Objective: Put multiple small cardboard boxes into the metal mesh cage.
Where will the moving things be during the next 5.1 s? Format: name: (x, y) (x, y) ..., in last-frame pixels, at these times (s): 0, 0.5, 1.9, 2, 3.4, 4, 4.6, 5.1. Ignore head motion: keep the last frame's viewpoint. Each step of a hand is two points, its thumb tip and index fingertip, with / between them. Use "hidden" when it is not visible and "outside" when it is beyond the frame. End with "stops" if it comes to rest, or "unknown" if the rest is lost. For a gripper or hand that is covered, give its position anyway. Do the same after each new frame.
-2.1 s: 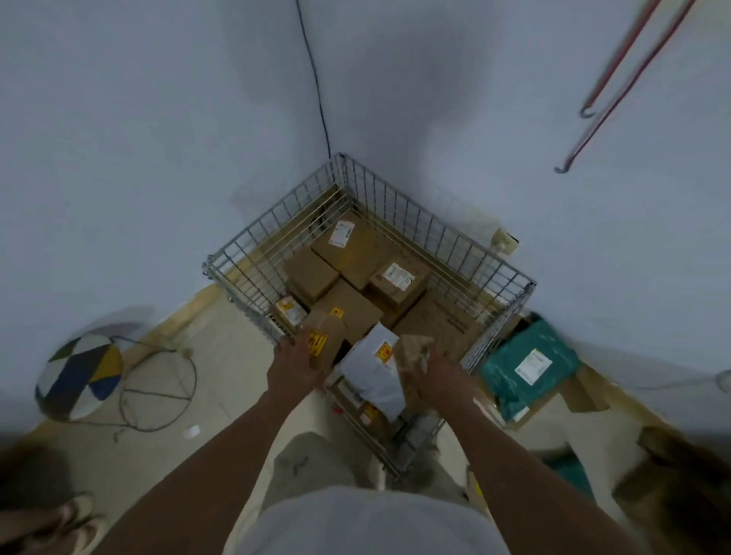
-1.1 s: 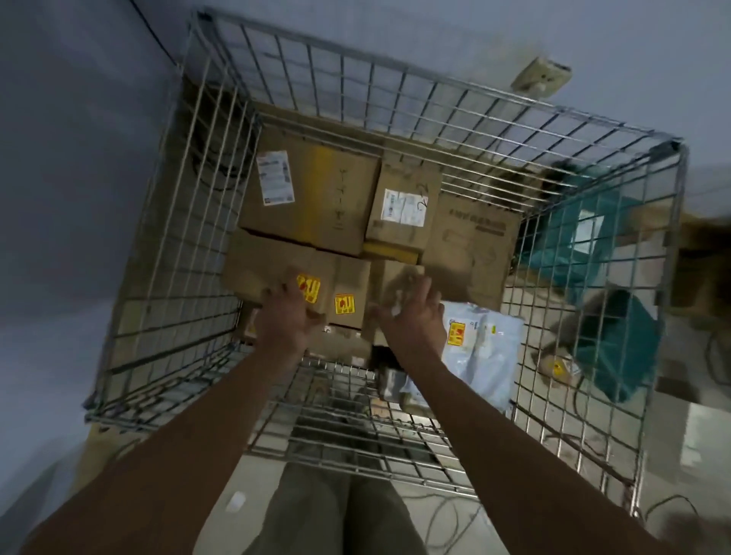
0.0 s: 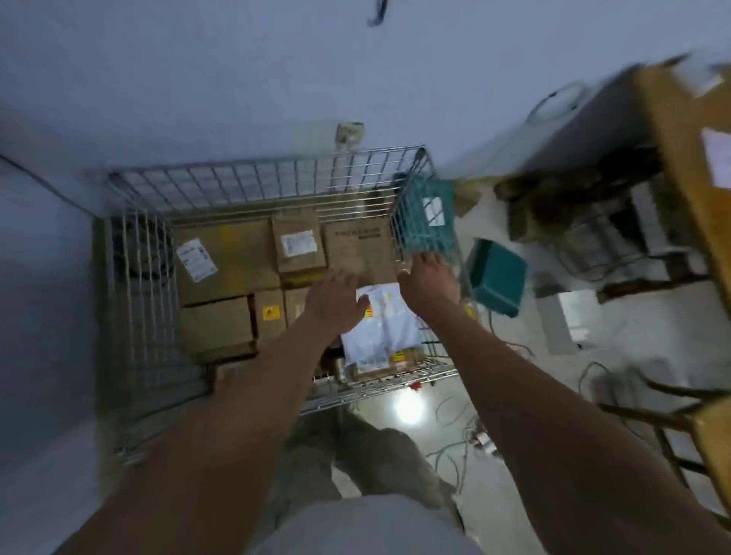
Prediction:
small cardboard box with taped center seam: hidden (513, 188) (513, 188) (513, 188) (513, 188) (511, 189) (499, 202) (543, 203)
small taped cardboard box with side label: hidden hidden hidden hidden (539, 181) (532, 210) (526, 192) (580, 192)
left hand: (366, 293)/(353, 278) (527, 368)/(528, 335) (674, 238)/(647, 219) (675, 222)/(646, 205) (470, 204)/(472, 190) (508, 205)/(512, 188) (508, 204)/(489, 202) (556, 198)/(530, 210)
right hand: (406, 274)/(417, 263) (633, 396)/(636, 394) (723, 269)/(712, 268) (728, 252)/(715, 253) (534, 189)/(537, 183) (532, 217)/(531, 208) (520, 187)/(527, 184) (581, 174)/(567, 184)

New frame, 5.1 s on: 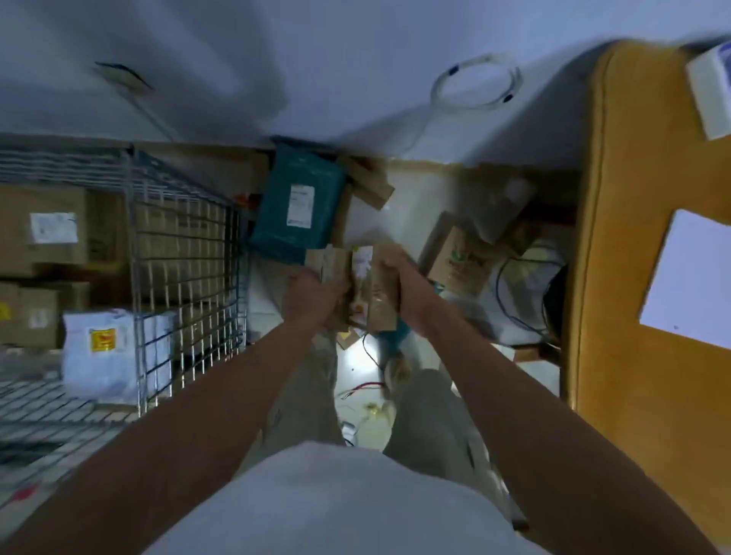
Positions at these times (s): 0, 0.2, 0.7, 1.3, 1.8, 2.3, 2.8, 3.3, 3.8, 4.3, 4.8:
small cardboard box with taped center seam: (329, 280) (292, 324) outside outside outside outside outside outside outside hidden hidden
small taped cardboard box with side label: (375, 286) (355, 320) (323, 469) (58, 534) outside outside (19, 360) stops
left hand: (349, 278)/(318, 282) (315, 314)/(279, 319) (127, 551)/outside outside outside outside outside outside outside outside outside
right hand: (383, 258)/(372, 263) (345, 306)/(363, 294) (268, 525)/(313, 446) outside/(28, 527) outside outside outside outside outside outside outside

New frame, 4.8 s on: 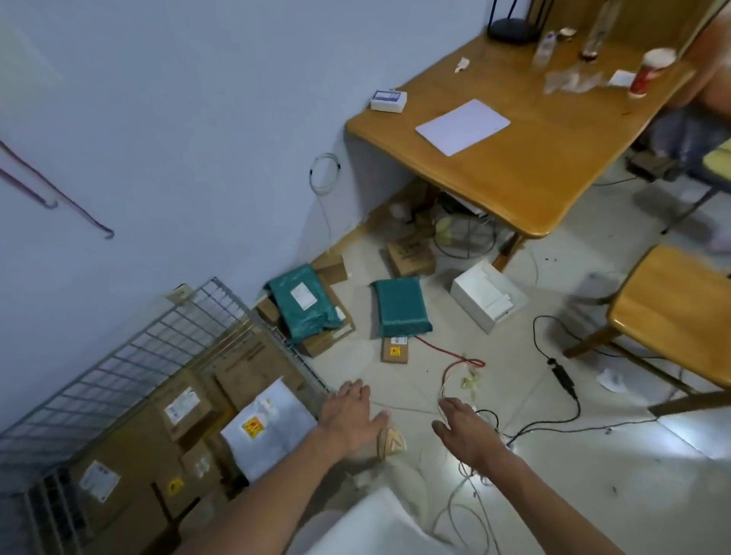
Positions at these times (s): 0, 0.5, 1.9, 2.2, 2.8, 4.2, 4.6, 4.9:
teal plastic parcel with white label: (304, 301) (304, 301) (305, 304) (318, 306) (353, 282) (215, 393) (246, 369) (255, 370)
left hand: (386, 408)/(365, 382) (345, 320)/(325, 320) (283, 299)/(280, 310) (301, 301)/(295, 314) (326, 283)/(328, 291) (165, 390)/(178, 400) (206, 361)/(212, 371) (223, 377)/(216, 381)
right hand: (435, 418)/(442, 397) (443, 315)/(449, 312) (326, 283)/(333, 285) (323, 284)/(329, 292) (348, 252)/(361, 256) (208, 360)/(217, 369) (244, 344)/(247, 355) (256, 355)/(261, 351)

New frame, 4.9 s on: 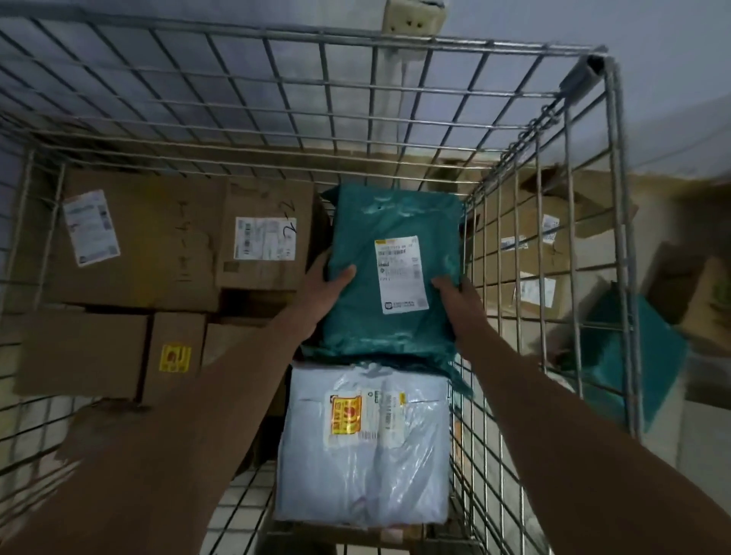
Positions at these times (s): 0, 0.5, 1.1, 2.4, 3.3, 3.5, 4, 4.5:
flat cardboard box marked 4-3: (475, 185) (475, 185) (475, 185) (485, 186) (640, 154) outside hidden hidden
left hand: (356, 267)/(336, 252) (362, 278)/(344, 265) (395, 239)/(370, 246) (502, 215)/(476, 200) (637, 158)/(601, 144) outside unknown
right hand: (432, 281)/(437, 276) (427, 308)/(448, 296) (618, 210)/(567, 174) (588, 265)/(590, 254) (700, 212)/(693, 207) outside outside unknown

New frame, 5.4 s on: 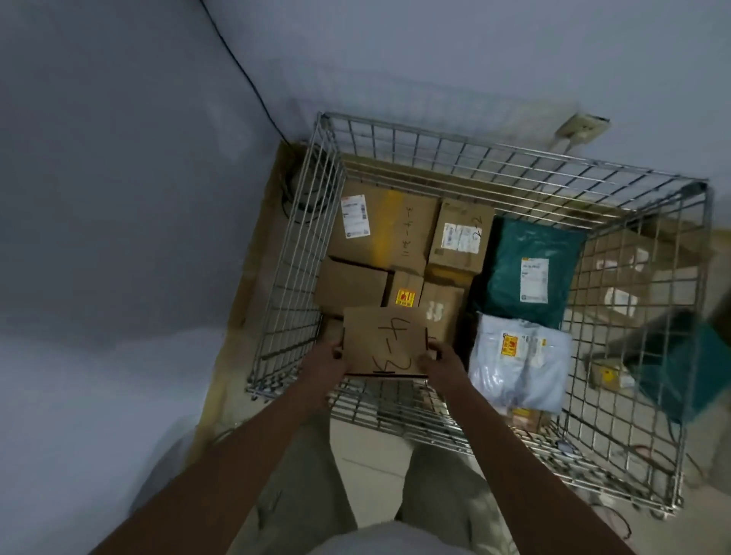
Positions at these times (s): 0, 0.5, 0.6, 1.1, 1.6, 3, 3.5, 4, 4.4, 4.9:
flat cardboard box marked 4-3: (385, 341) (343, 342) (343, 342) (340, 329) stops
small cardboard box with yellow sticker and barcode label: (613, 377) (613, 377) (613, 377) (613, 377) (613, 377) (613, 377) (613, 377) (613, 377) (621, 378) (694, 401)
left hand: (348, 361)/(347, 343) (322, 340)/(320, 348) (324, 344)/(322, 350) (334, 338)/(323, 348) (466, 438)/(452, 394) outside outside (631, 389)/(607, 388) (607, 372)/(602, 376) (689, 393)/(684, 401)
right hand: (418, 359)/(425, 349) (347, 351)/(360, 350) (355, 354)/(356, 355) (350, 358)/(360, 361) (539, 492)/(549, 490) outside outside (654, 417)/(654, 416) (649, 379)/(650, 372) (725, 391)/(724, 382)

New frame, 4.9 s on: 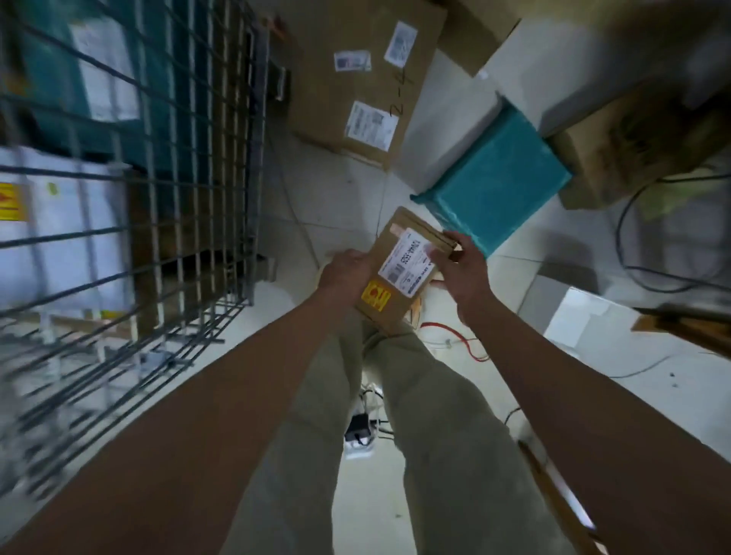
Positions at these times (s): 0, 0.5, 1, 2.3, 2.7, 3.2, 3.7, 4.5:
small cardboard box with yellow sticker and barcode label: (401, 269) (182, 114) outside outside outside hidden hidden hidden
large cardboard box with three white labels: (365, 78) (365, 78) (365, 78) (365, 78) (365, 78) (368, 66) (402, 60) hidden

